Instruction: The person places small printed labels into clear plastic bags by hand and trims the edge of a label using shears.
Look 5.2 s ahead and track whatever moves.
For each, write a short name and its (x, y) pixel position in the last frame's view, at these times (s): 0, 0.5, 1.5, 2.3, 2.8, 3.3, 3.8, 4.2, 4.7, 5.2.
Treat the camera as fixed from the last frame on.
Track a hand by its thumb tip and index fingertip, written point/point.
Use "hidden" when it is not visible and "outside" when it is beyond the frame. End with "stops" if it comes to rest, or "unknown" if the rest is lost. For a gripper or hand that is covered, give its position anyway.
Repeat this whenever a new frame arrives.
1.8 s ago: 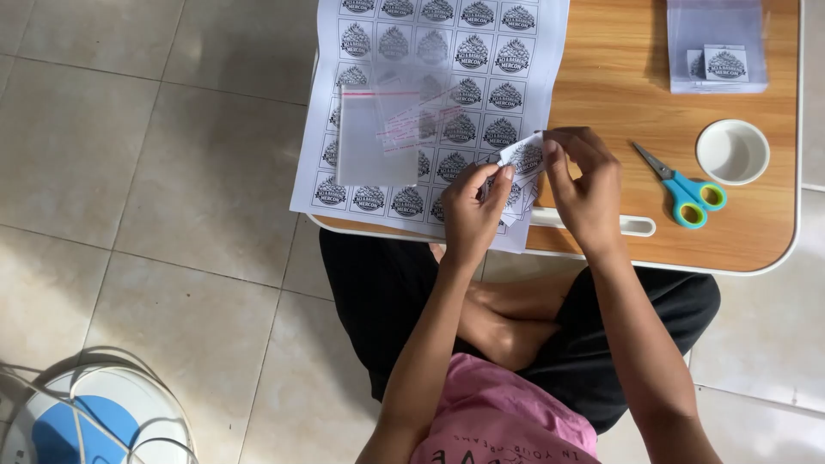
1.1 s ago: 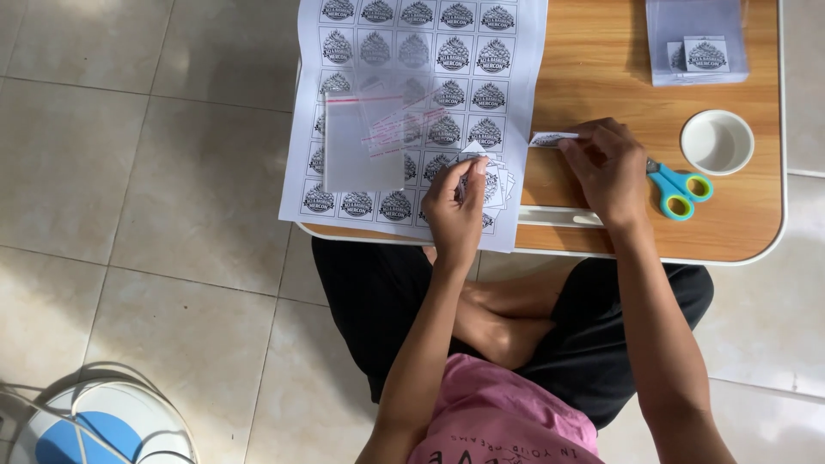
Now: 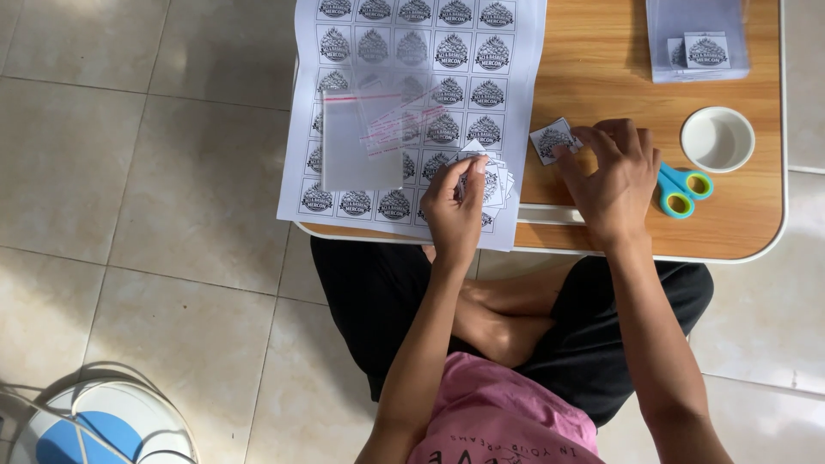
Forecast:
stack of cut printed labels: (487, 177) (486, 177) (492, 166) (508, 150) (505, 165) (508, 174) (479, 161) (483, 159) stops
small printed paper label: hidden hidden hidden hidden hidden (517, 161) (591, 134) (563, 133) stops
left hand: (482, 166)/(482, 158) (482, 166)/(483, 159) (480, 174)/(454, 130) (490, 176)/(496, 176) (503, 177)/(499, 182) (504, 181)/(501, 182) (474, 174)/(470, 189) (475, 176)/(476, 178) (475, 176)/(476, 178) (486, 174)/(487, 174)
right hand: (558, 150)/(574, 134) (547, 165)/(583, 125) (491, 193)/(525, 143) (525, 157)/(556, 118) (515, 162)/(535, 161) (534, 147)/(537, 157) (611, 124)/(616, 131) (582, 122)/(583, 123) (581, 124)/(583, 117) (495, 184)/(518, 153)

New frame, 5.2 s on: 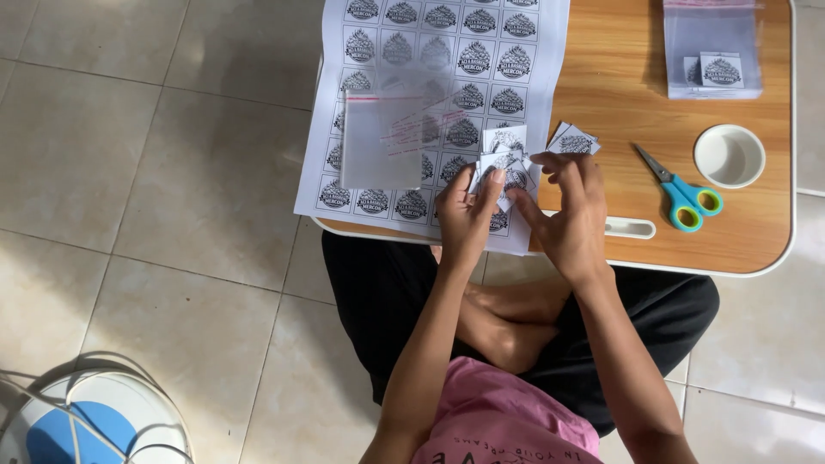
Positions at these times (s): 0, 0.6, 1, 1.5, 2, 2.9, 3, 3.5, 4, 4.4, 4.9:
small printed paper label: hidden (575, 141) (554, 141) (554, 141) (554, 141) (554, 141) (554, 141) hidden hidden hidden hidden
small printed paper label: hidden hidden hidden (526, 162) (599, 128) (575, 141) (576, 136) (576, 136) hidden hidden hidden
small printed paper label: hidden hidden hidden hidden hidden hidden hidden (531, 175) (585, 135) (565, 144) hidden
small printed paper label: hidden hidden hidden hidden hidden hidden hidden hidden hidden (506, 173) (579, 140)
left hand: (502, 176)/(501, 177) (481, 172)/(489, 183) (476, 173)/(486, 180) (500, 187)/(502, 185) (488, 177)/(491, 176) (495, 179)/(494, 177) (499, 179)/(496, 176) (507, 182)/(505, 184) (495, 177)/(495, 184) (487, 174)/(486, 171) (482, 174)/(483, 173)
right hand: (509, 187)/(535, 157) (600, 136)/(598, 144) (608, 120)/(604, 100) (511, 171)/(534, 163) (606, 134)/(605, 139) (589, 138)/(589, 139) (583, 143)/(601, 116) (515, 178)/(542, 155) (601, 130)/(600, 130) (503, 189)/(521, 192) (599, 136)/(604, 133)

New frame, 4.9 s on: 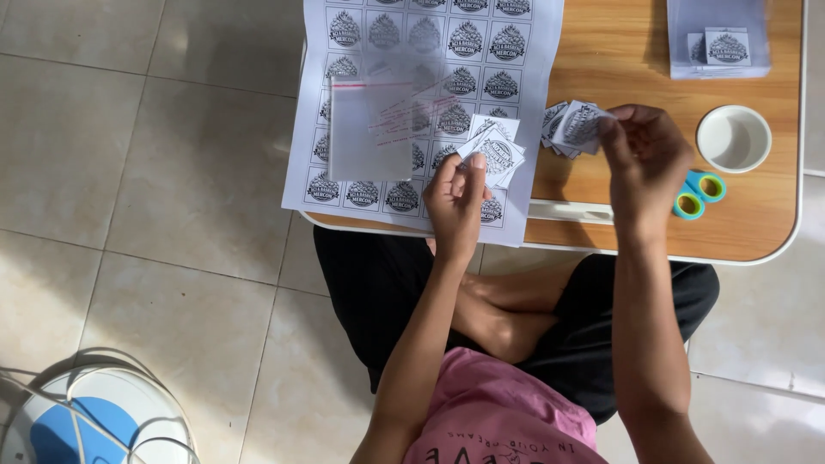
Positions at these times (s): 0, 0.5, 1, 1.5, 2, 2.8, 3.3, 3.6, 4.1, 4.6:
stack of cut printed labels: (492, 151) (509, 158) (521, 174) (520, 163) (519, 165) (520, 164) (519, 174) (518, 170) (513, 184) (508, 182)
small printed paper label: hidden hidden (532, 153) (581, 134) (578, 119) hidden hidden hidden hidden hidden
small printed paper label: hidden hidden hidden hidden (529, 164) (580, 134) (580, 134) hidden hidden hidden
small printed paper label: hidden hidden hidden hidden hidden hidden (533, 173) (574, 138) (586, 131) (586, 131)
small printed paper label: hidden hidden hidden hidden hidden hidden hidden hidden (539, 143) (571, 145)
left hand: (481, 163)/(482, 163) (502, 168)/(496, 170) (513, 175)/(509, 184) (507, 171)/(504, 180) (515, 174)/(507, 187) (509, 174)/(501, 183) (514, 177)/(504, 191) (507, 171)/(501, 188) (507, 172)/(504, 180) (502, 172)/(502, 174)
right hand: (604, 121)/(610, 118) (533, 161)/(534, 132) (530, 158)/(549, 159) (598, 128)/(617, 106) (527, 167)/(549, 164) (612, 131)/(628, 108) (529, 176)/(542, 180) (590, 134)/(584, 154) (563, 144)/(565, 151) (531, 176)/(535, 179)

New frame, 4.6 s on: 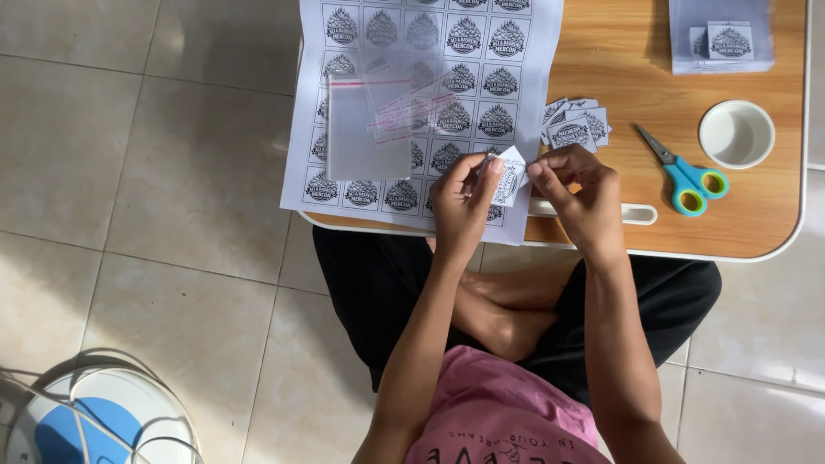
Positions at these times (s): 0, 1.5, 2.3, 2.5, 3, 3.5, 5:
small printed paper label: hidden (581, 223) (576, 239) (567, 259) (556, 249) (561, 247) (564, 251)
small printed paper label: hidden (692, 235) (667, 244) (674, 252) (646, 246) (637, 243) (630, 239)
left hand: (501, 166)/(501, 168) (572, 240)/(567, 243) (555, 248)/(555, 239) (561, 259)/(553, 255) (560, 261)/(544, 227) (568, 255)/(560, 224) (567, 254)/(565, 227)
right hand: (530, 170)/(534, 173) (702, 245)/(704, 241) (681, 257)/(683, 248) (686, 263)/(694, 251) (660, 259)/(680, 248) (655, 257)/(675, 246) (652, 251)/(665, 243)

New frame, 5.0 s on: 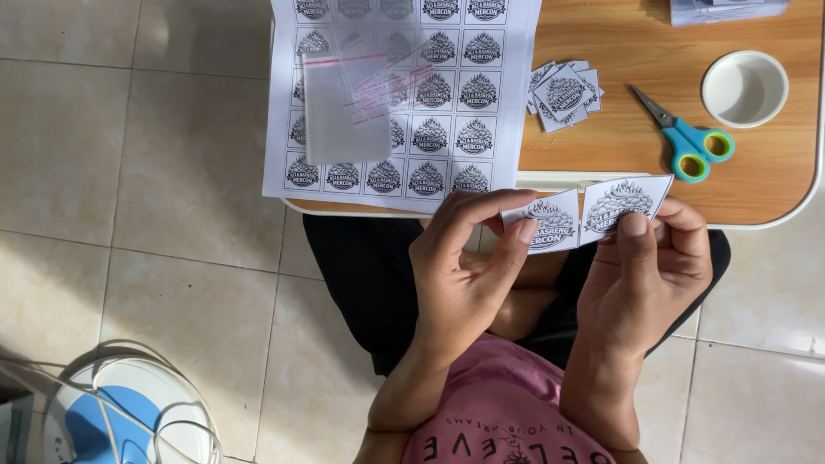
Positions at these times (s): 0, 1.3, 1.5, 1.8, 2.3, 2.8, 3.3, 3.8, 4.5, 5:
small printed paper label: (544, 223) (554, 173) (621, 116) (580, 75) stops
small printed paper label: (624, 206) (587, 163) (660, 107) (578, 100) stops
clear plastic bag: (380, 50) (380, 50) (380, 50) (380, 50) (370, 39) (368, 46) (370, 59) (392, 90) (477, 153) (509, 220)
left hand: (536, 228)/(528, 199) (523, 182)/(495, 144) (469, 179)/(443, 144) (379, 149)/(374, 131) (387, 71)/(377, 50) (423, 128)/(397, 72) (388, 115)/(383, 110) (353, 125)/(361, 113) (503, 201)/(502, 175) (496, 201)/(486, 210)
right hand: (640, 220)/(655, 209) (570, 170)/(579, 165) (641, 114)/(641, 123) (611, 115)/(613, 82) (624, 121)/(619, 99) (627, 117)/(621, 102) (627, 119)/(624, 107) (632, 119)/(630, 105) (496, 184)/(506, 158) (525, 205)/(519, 194)

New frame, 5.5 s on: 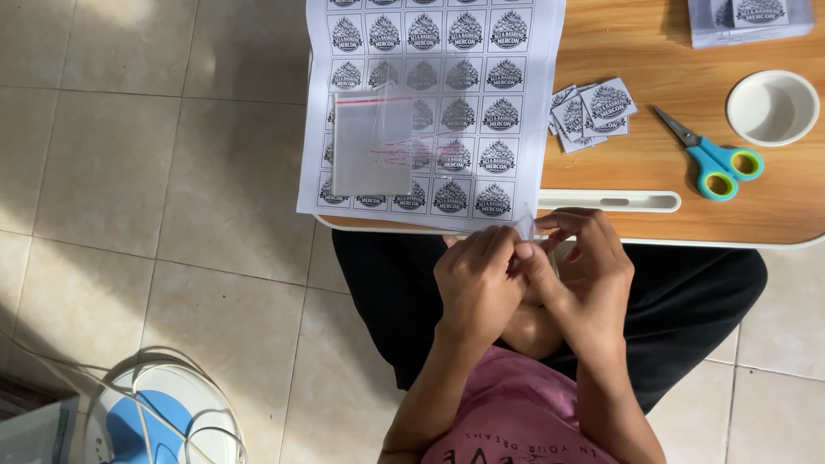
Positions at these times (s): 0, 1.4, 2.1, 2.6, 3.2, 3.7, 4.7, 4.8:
clear plastic bag: (526, 232) (509, 213) (498, 199) (505, 193) (515, 186) (530, 179) (612, 189) (580, 201)
left hand: (532, 233)/(513, 260) (533, 227)/(526, 225) (527, 219)/(526, 220) (517, 208)/(509, 221) (517, 201)/(511, 208) (527, 204)/(518, 210) (562, 250)/(513, 199) (528, 234)/(482, 171)
right hand: (517, 245)/(538, 227) (529, 245)/(544, 230) (577, 224)/(554, 227) (557, 259)/(528, 255) (547, 229)/(531, 196) (542, 239)/(546, 188) (673, 230)/(613, 159) (659, 231)/(587, 170)

